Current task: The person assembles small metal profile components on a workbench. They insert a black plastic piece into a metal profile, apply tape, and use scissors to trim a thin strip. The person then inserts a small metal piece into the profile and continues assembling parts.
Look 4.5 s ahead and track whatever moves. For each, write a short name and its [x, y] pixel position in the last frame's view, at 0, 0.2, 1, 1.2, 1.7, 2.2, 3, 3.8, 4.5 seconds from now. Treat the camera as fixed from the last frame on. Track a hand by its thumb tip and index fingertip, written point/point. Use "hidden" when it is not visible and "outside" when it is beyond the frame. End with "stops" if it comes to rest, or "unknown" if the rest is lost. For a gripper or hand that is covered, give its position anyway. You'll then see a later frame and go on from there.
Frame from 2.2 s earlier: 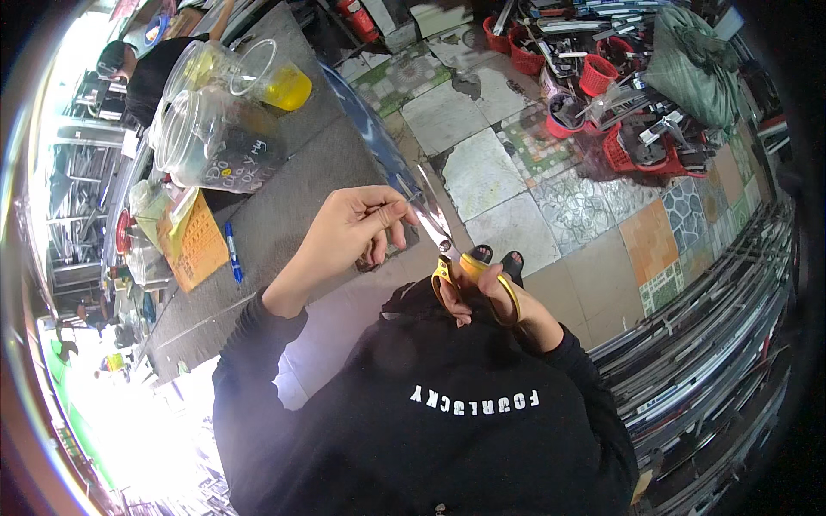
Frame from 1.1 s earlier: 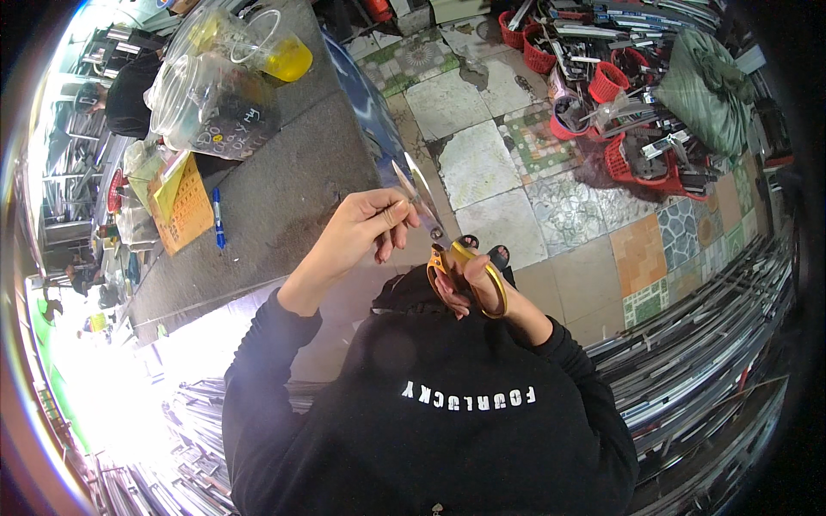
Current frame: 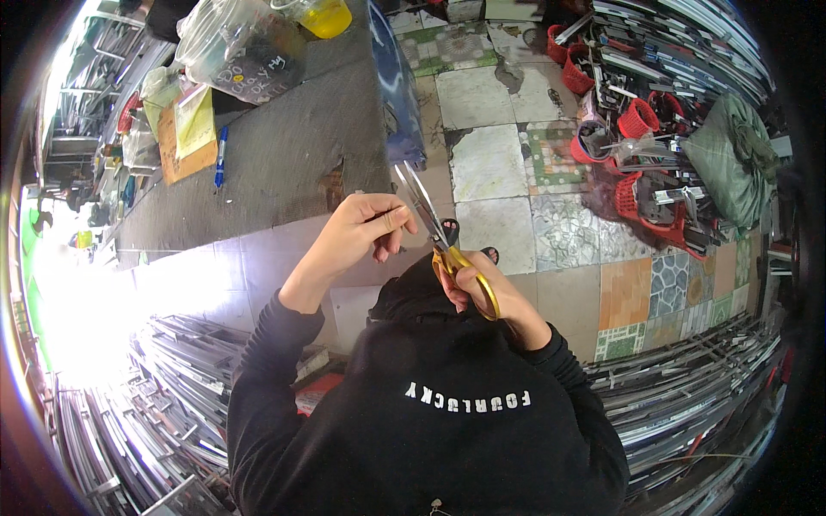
yellow-handled scissors: [447, 253] [449, 255] [483, 164] [241, 203] [163, 270] [135, 261] [127, 226] stops
thin gray cord: [413, 208] [411, 208] [261, 330] [214, 347] hidden hidden [111, 271] [114, 255] [109, 258]
left hand: [408, 208]/[408, 233] [407, 212]/[409, 236] [290, 314]/[309, 325] [228, 346]/[243, 350] [223, 331]/[231, 329] [176, 319]/[179, 317] [112, 274]/[114, 272] [117, 252]/[116, 249] [110, 255]/[115, 252]
right hand: [453, 272]/[447, 286] [449, 271]/[454, 291] [514, 176]/[468, 202] [244, 219]/[265, 240] [167, 280]/[176, 275] [137, 265]/[143, 260] [110, 275]/[114, 275] [114, 257]/[115, 257] [109, 260]/[109, 261]

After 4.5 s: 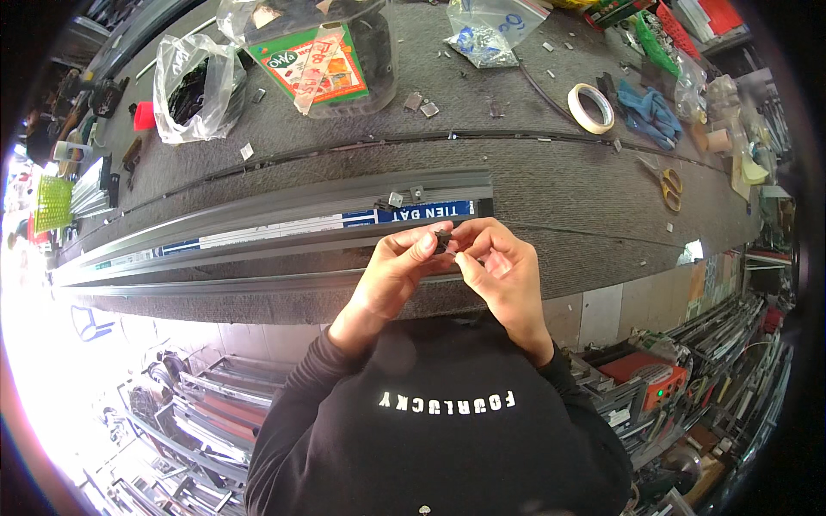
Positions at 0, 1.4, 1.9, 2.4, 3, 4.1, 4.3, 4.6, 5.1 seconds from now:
thin gray cord: [454, 254] [465, 225] [461, 218] [458, 218] [451, 209] [428, 218] [442, 236] [426, 236] [426, 241]
small square metal plate: [417, 193] [426, 192] [443, 209] [446, 213] [445, 213] [433, 213] [433, 204] [440, 223] [438, 224]
left hand: [423, 239]/[446, 225] [423, 199]/[417, 188] [414, 209]/[438, 201] [420, 215]/[440, 205] [421, 214]/[437, 204] [420, 221]/[421, 193] [447, 242]/[443, 211] [406, 236]/[417, 246] [427, 248]/[434, 240]
right hand: [456, 261]/[463, 265] [475, 228]/[472, 232] [467, 226]/[466, 217] [468, 223]/[466, 217] [461, 227]/[461, 224] [434, 233]/[434, 218] [443, 213]/[436, 217] [438, 223]/[444, 233] [434, 246]/[433, 251]

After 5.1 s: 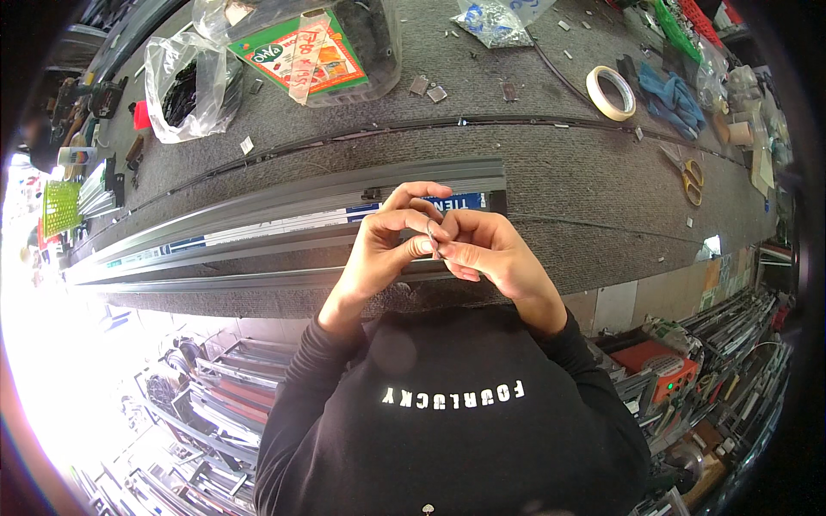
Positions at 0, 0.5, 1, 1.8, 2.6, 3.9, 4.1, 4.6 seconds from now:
thin gray cord: [432, 239] [412, 229] [435, 227] [444, 225] [427, 233] [595, 285] [627, 273] [674, 255]
small square metal plate: [443, 224] [440, 225] [437, 225] [445, 237] [455, 252] hidden hidden hidden
left hand: [434, 247]/[441, 237] [367, 199]/[366, 203] [438, 225]/[424, 195] [440, 245]/[450, 219] [397, 211]/[384, 218] [522, 284]/[513, 268] [546, 260]/[546, 250] [532, 202]/[542, 171]
right hand: [441, 245]/[440, 250] [448, 245]/[444, 250] [440, 238]/[440, 228] [449, 243]/[458, 252] [459, 253]/[453, 256] [683, 302]/[670, 301] [712, 286]/[700, 290] [674, 209]/[673, 214]

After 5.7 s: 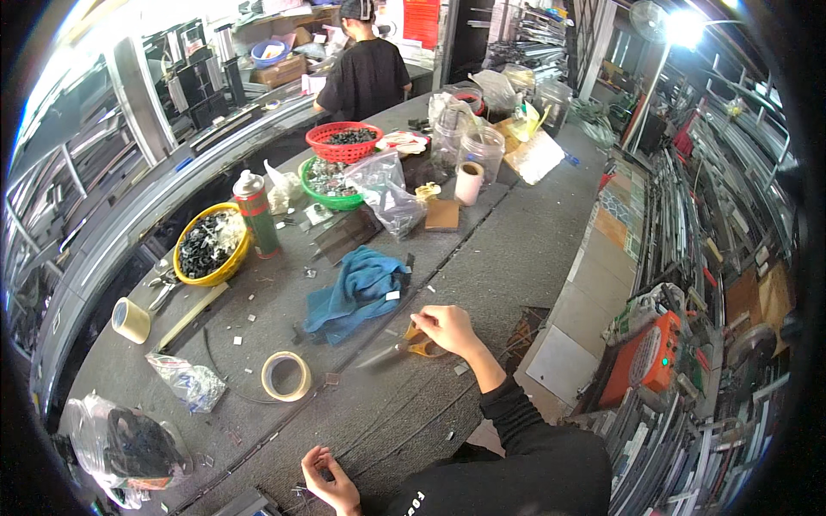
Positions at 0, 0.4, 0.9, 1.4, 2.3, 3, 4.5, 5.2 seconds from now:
yellow-handled scissors: [408, 344] [408, 344] [408, 344] [408, 344] [408, 344] [420, 322] outside outside
thin gray cord: [394, 397] [392, 399] [394, 398] [394, 398] [402, 425] [388, 395] stops
left hand: [332, 457]/[317, 444] [326, 457]/[319, 449] [328, 454]/[324, 449] [325, 454]/[323, 448] [334, 472]/[329, 465] outside outside outside
right hand: [414, 318]/[422, 323] [413, 317]/[421, 323] [414, 316]/[421, 323] [413, 316]/[420, 325] [445, 328]/[451, 327] [459, 316]/[440, 302] outside outside

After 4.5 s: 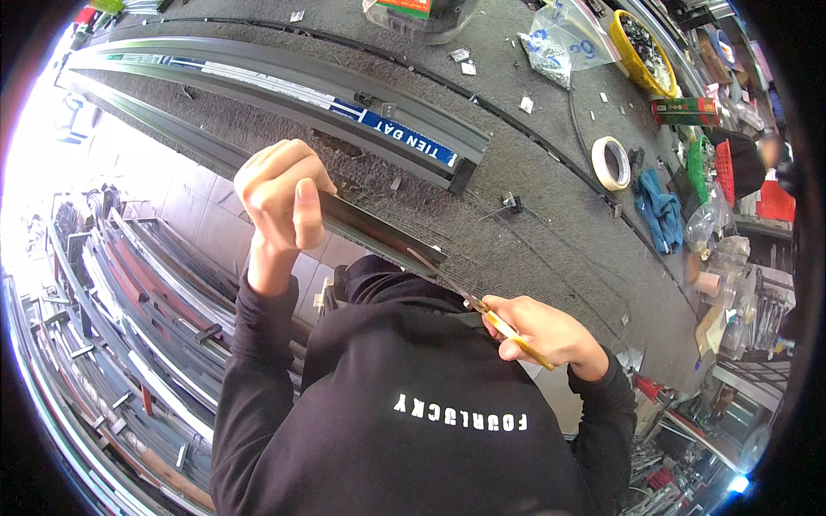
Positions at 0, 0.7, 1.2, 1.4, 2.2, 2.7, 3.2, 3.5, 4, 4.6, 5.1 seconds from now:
yellow-handled scissors: [483, 308] [478, 288] [493, 278] [489, 274] [576, 175] stops
long narrow gray metal profile: [232, 157] [240, 160] [251, 145] [254, 147] [306, 165] [311, 168] stops
thin gray cord: [555, 252] [555, 252] [555, 252] [555, 252] [555, 252] [576, 276] [583, 283] [575, 271] [577, 274] [473, 257] [580, 282]
small black plastic end piece: [512, 203] [512, 203] [512, 203] [512, 203] [509, 197] [509, 226] [509, 254] [502, 252] [492, 249] [492, 262] [461, 251]
small square metal plate: [507, 203] [507, 203] [507, 203] [507, 203] [507, 199] [488, 230] [521, 230] [468, 248] hidden hidden hidden
left hand: [323, 181]/[318, 188] [321, 175]/[320, 178] [324, 157]/[320, 173] [325, 162]/[323, 174] [434, 252]/[436, 223] [430, 255]/[450, 251] [432, 254]/[450, 249] [431, 252]/[442, 237] [426, 251]/[456, 246] [385, 226]/[375, 196] [418, 250]/[429, 220]
right hand: [495, 357]/[500, 327] [498, 332]/[506, 314] [483, 304]/[515, 306] [488, 309]/[508, 303] [503, 210]/[512, 194] [489, 239]/[497, 238] [514, 240]/[520, 245] [473, 251]/[479, 253] [484, 253]/[493, 239] [486, 272]/[504, 248] [447, 267]/[469, 242]

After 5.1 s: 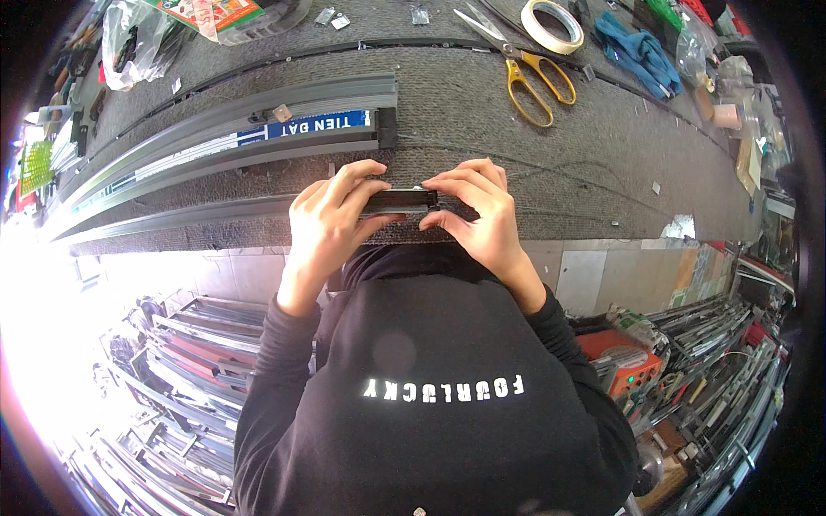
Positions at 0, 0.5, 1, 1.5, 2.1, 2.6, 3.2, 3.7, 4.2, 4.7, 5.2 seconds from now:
yellow-handled scissors: [515, 57] [515, 57] [515, 57] [585, 72] [520, 207] [572, 124] [565, 109] stops
long narrow gray metal profile: [252, 206] [251, 211] [256, 215] [253, 198] [256, 176] [265, 174] [267, 189] [249, 208] [255, 207] [258, 207] [261, 210]
thin gray cord: [568, 170] [568, 170] [568, 170] [568, 170] [568, 170] [568, 170] [483, 208] [499, 208] [530, 206] [534, 200] [535, 199]
small black plastic end piece: [432, 199] [436, 204] [441, 208] [464, 179] [474, 173] [494, 200] [510, 198] [582, 203] [646, 206] [630, 204] [634, 212]
left hand: [389, 219]/[382, 187] [393, 224]/[379, 188] [395, 231]/[383, 194] [415, 206]/[394, 164] [425, 198]/[401, 155] [423, 188]/[411, 152] [417, 210]/[400, 190] [358, 223]/[348, 201] [373, 219]/[368, 199] [366, 214]/[359, 200] [433, 220]/[439, 193]
right hand: [426, 221]/[433, 186] [423, 227]/[432, 189] [448, 213]/[458, 151] [579, 112]/[576, 112] [502, 219]/[490, 229] [561, 152]/[569, 152] [499, 214]/[500, 190] [568, 212]/[578, 190] [634, 211]/[642, 195] [618, 211]/[629, 188] [615, 217]/[631, 190]

